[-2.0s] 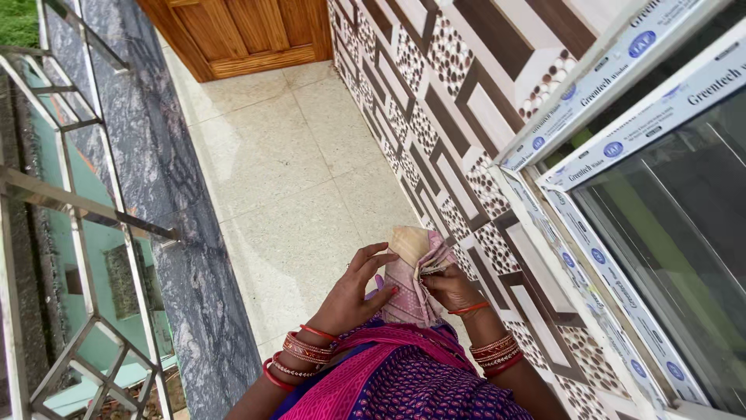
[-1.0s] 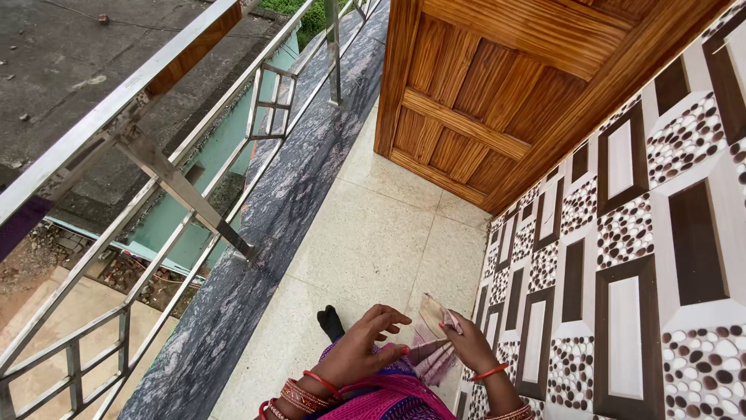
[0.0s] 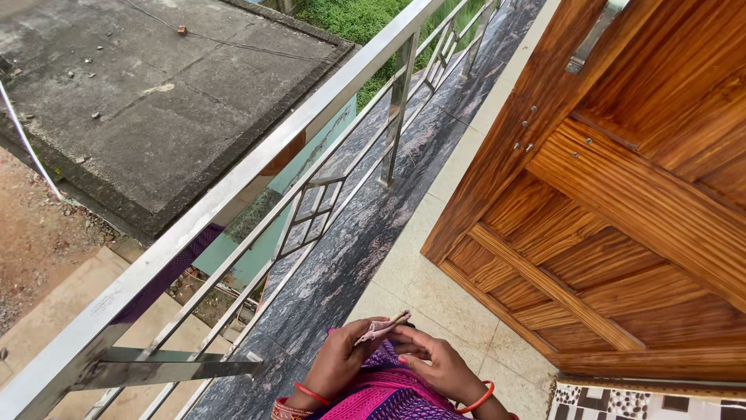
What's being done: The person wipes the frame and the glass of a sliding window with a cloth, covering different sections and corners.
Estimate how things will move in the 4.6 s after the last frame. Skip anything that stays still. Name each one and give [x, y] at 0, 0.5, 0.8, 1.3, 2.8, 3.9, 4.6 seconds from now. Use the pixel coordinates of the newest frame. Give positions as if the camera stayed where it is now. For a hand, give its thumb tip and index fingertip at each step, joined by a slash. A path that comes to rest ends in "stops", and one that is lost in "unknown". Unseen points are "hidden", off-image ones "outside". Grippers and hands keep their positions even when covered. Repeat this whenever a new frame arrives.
pink and beige cloth: [384, 329] [311, 337] [320, 322] [315, 326] [359, 391] outside [444, 407]
left hand: [380, 344]/[388, 325] [300, 338]/[317, 323] [303, 332]/[322, 309] [294, 347]/[327, 321] [344, 391]/[352, 374] outside [432, 406]/[437, 396]
right hand: [403, 363]/[398, 328] [345, 343]/[340, 323] [333, 336]/[339, 298] [308, 320]/[306, 300] [363, 409]/[370, 374] outside outside

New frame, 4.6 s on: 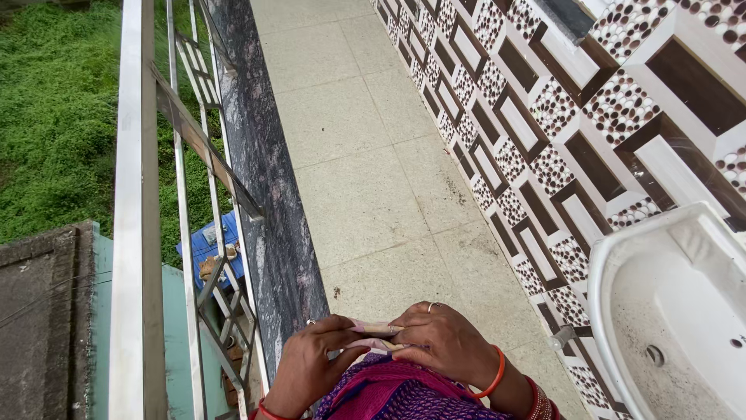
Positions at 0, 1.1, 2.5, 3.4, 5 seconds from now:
pink and beige cloth: [374, 337] [445, 196] [743, 137] outside outside
left hand: [365, 348]/[364, 336] [381, 210]/[386, 196] [535, 186]/[544, 189] outside outside
right hand: [396, 360]/[398, 346] [456, 184]/[452, 181] [730, 141]/outside outside outside

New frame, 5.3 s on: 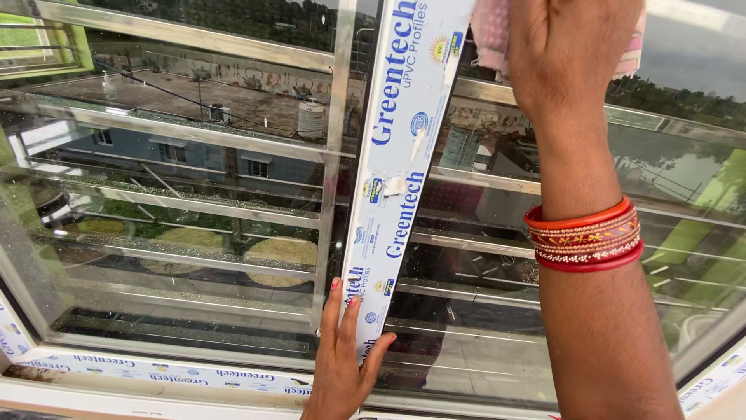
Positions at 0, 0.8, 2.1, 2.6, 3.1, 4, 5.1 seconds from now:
pink and beige cloth: [513, 35] [501, 193] [648, 309] [380, 345] [470, 338] [463, 357] [395, 390]
left hand: [390, 339]/[352, 296] [401, 378]/[368, 330] [397, 363]/[387, 323] [400, 407]/[371, 361] [519, 418]/[487, 353] outside/[459, 375] outside/[387, 410]
right hand: outside/[524, 11] [486, 235]/[476, 204] [633, 324]/[664, 299] [366, 372]/[360, 345] [454, 370]/[467, 339] [441, 372]/[460, 357] [395, 412]/[393, 389]

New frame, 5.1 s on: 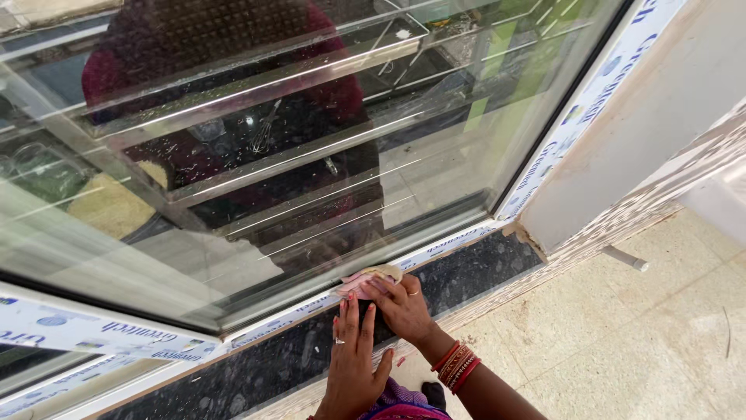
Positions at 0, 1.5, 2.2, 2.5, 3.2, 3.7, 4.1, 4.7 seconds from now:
pink and beige cloth: [368, 282] [512, 141] [70, 247] [4, 264] [546, 107] [371, 263] [523, 229] [344, 302]
left hand: [391, 350]/[368, 305] [460, 249]/[459, 236] [121, 371]/outside [141, 349]/[45, 338] [291, 338]/[252, 316] [393, 332]/[367, 311] [432, 340]/[426, 315] [363, 393]/[355, 372]
right hand: [376, 298]/[366, 283] [474, 164]/[530, 104] [87, 309]/outside [5, 301]/outside [514, 138]/[563, 81] [369, 279]/[356, 265] [523, 232]/[547, 208] [356, 300]/[352, 282]

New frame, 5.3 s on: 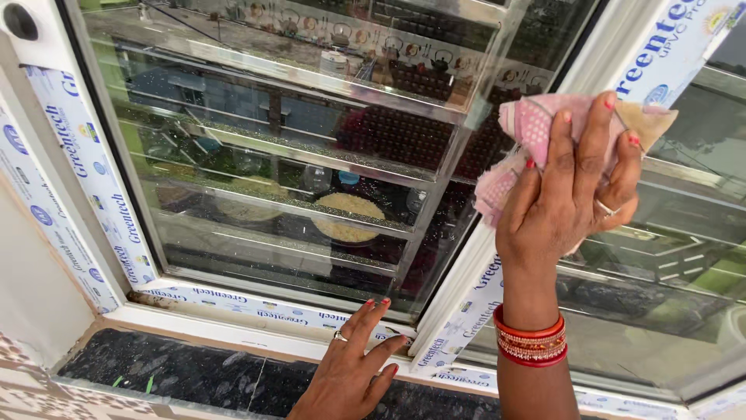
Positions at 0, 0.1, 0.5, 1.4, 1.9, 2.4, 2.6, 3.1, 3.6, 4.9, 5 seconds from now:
pink and beige cloth: [559, 146] [488, 191] [398, 272] [154, 131] [342, 140] [321, 219] [189, 249] [322, 265] [363, 290] [193, 274] [206, 279]
left hand: [394, 372]/[400, 346] [380, 364]/[387, 336] [361, 365]/[363, 333] [192, 276]/[171, 234] [234, 322]/[231, 279] [198, 320]/[172, 279] [198, 334]/[163, 289] [245, 341]/[246, 295] [251, 352]/[263, 303] [174, 353]/[183, 318] [188, 360]/[199, 328]
right hand: [528, 175]/[545, 130] [460, 213]/[472, 179] [388, 282]/[414, 259] [154, 166]/[118, 126] [328, 165]/[341, 132] [302, 235]/[311, 209] [180, 269]/[171, 243] [318, 280]/[322, 262] [358, 303]/[361, 283] [181, 298]/[166, 284] [196, 307]/[184, 294]

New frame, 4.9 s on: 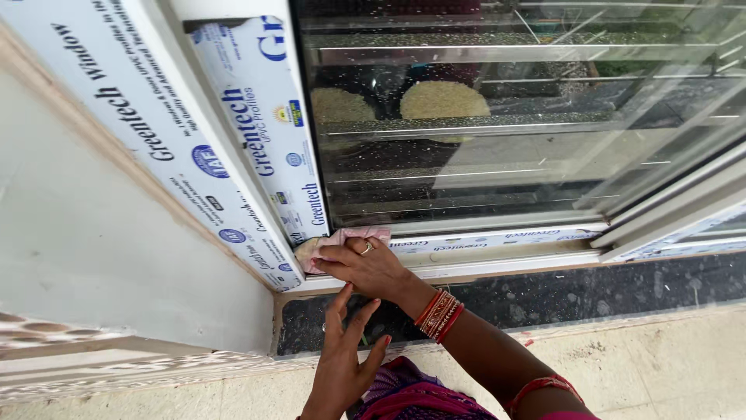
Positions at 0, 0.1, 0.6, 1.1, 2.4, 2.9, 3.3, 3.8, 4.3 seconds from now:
pink and beige cloth: [340, 246] [354, 248] [540, 230] [542, 248] [502, 253] [546, 274] [674, 255] [716, 260] outside
left hand: [388, 337]/[377, 301] [402, 340]/[394, 306] [527, 365]/[523, 335] [540, 393]/[545, 362] [439, 414]/[442, 380] [488, 407]/[493, 401] [499, 411]/[504, 400] [542, 380]/[551, 364] [551, 363]/[562, 350]
right hand: [339, 273]/[320, 264] [357, 278]/[340, 268] [531, 253]/[515, 242] [535, 271]/[519, 261] [497, 279]/[483, 265] [556, 296]/[544, 285] [661, 278]/[655, 259] [720, 263]/outside outside

